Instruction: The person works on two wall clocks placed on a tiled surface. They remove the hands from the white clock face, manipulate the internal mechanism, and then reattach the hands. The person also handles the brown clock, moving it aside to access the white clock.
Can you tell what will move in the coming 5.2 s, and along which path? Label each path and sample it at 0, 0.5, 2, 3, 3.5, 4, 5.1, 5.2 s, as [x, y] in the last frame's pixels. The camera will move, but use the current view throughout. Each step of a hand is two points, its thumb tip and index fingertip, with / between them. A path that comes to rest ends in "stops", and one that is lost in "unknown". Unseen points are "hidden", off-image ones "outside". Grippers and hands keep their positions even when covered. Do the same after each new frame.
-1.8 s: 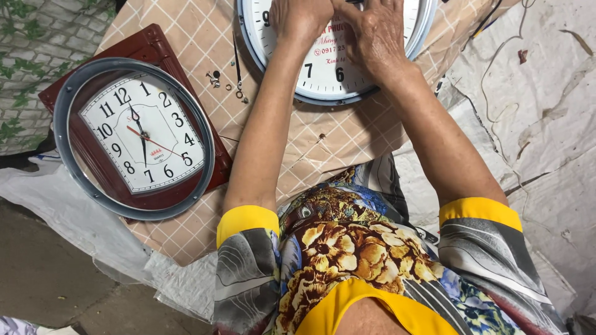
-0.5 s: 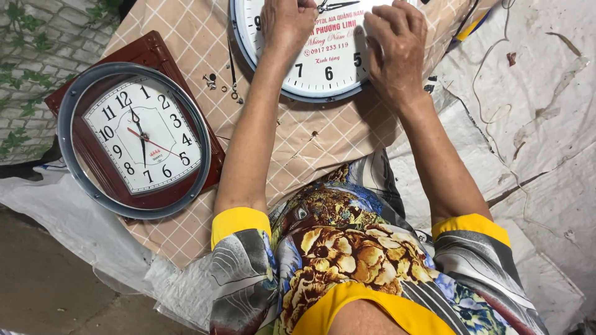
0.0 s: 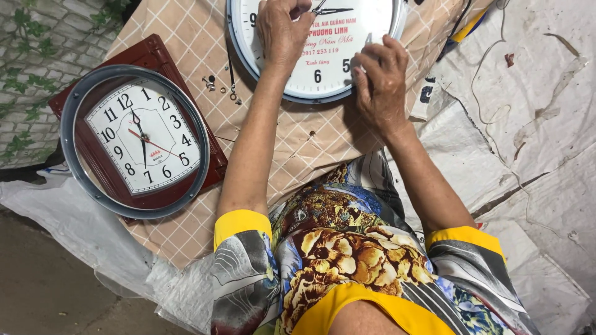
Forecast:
long thin black minute hand: [322, 4] [326, 8] [317, 15] [338, 9] [319, 14] hidden hidden [320, 14]
left hand: [309, 14]/[309, 7] [306, 18]/[305, 6] [298, 16]/[305, 5] [312, 15]/[309, 13] [307, 14]/[306, 12] [294, 19]/[298, 8] [300, 16]/[302, 6] [301, 14]/[303, 7]
right hand: [355, 64]/[355, 58] [342, 80]/[346, 68] [337, 26]/[327, 9] [332, 39]/[333, 31] [331, 14]/[316, 8] [311, 14]/[316, 16] [321, 17]/[320, 18] [333, 22]/[325, 13]

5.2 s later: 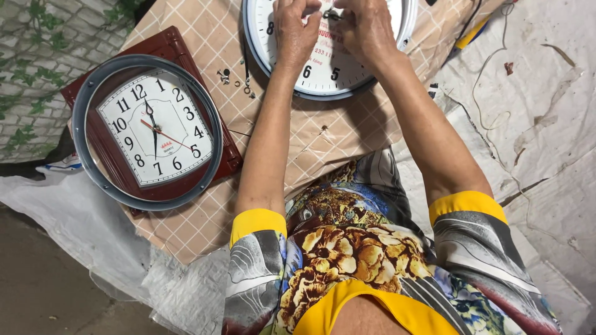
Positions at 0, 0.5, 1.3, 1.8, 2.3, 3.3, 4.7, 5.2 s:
round white wall clock with blue rim: [330, 20] [326, 22] [329, 19] [330, 23] [328, 20] [335, 30] [330, 37] [331, 39]
left hand: [315, 14]/[317, 7] [316, 14]/[320, 15] [327, 17]/[324, 9] [326, 14]/[323, 14] [316, 23]/outside [314, 93]/[274, 87] [276, 72]/[302, 62] [269, 67]/[295, 49]
right hand: [346, 21]/[339, 13] [351, 52]/[352, 47] [373, 76]/[372, 68] [367, 84]/[368, 79] [372, 74]/[374, 65] [360, 59]/[361, 50] [339, 107]/[328, 102] [341, 108]/[329, 101]

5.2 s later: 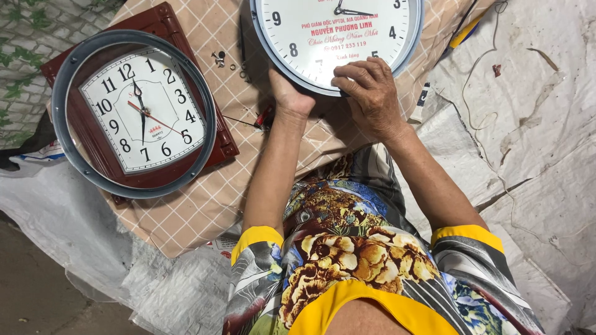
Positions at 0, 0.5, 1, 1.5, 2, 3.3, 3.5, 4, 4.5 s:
short black hour hand: [356, 13] [356, 13] [344, 18] [343, 15] [346, 15] [345, 20] [347, 23] [343, 23] [341, 19]
left hand: [270, 48]/[297, 32] [292, 65]/[251, 54] [332, 30]/[333, 16] [330, 15]/[330, 13] [331, 17]/[331, 3] stops
right hand: [346, 89]/[334, 82] [344, 58]/[337, 46] [355, 15]/[346, 13] [355, 19]/[347, 12] [347, 18]/[347, 9] [354, 11]/[356, 7] [354, 14]/[355, 6] [360, 11]/[355, 5] [344, 7]/[348, 6]

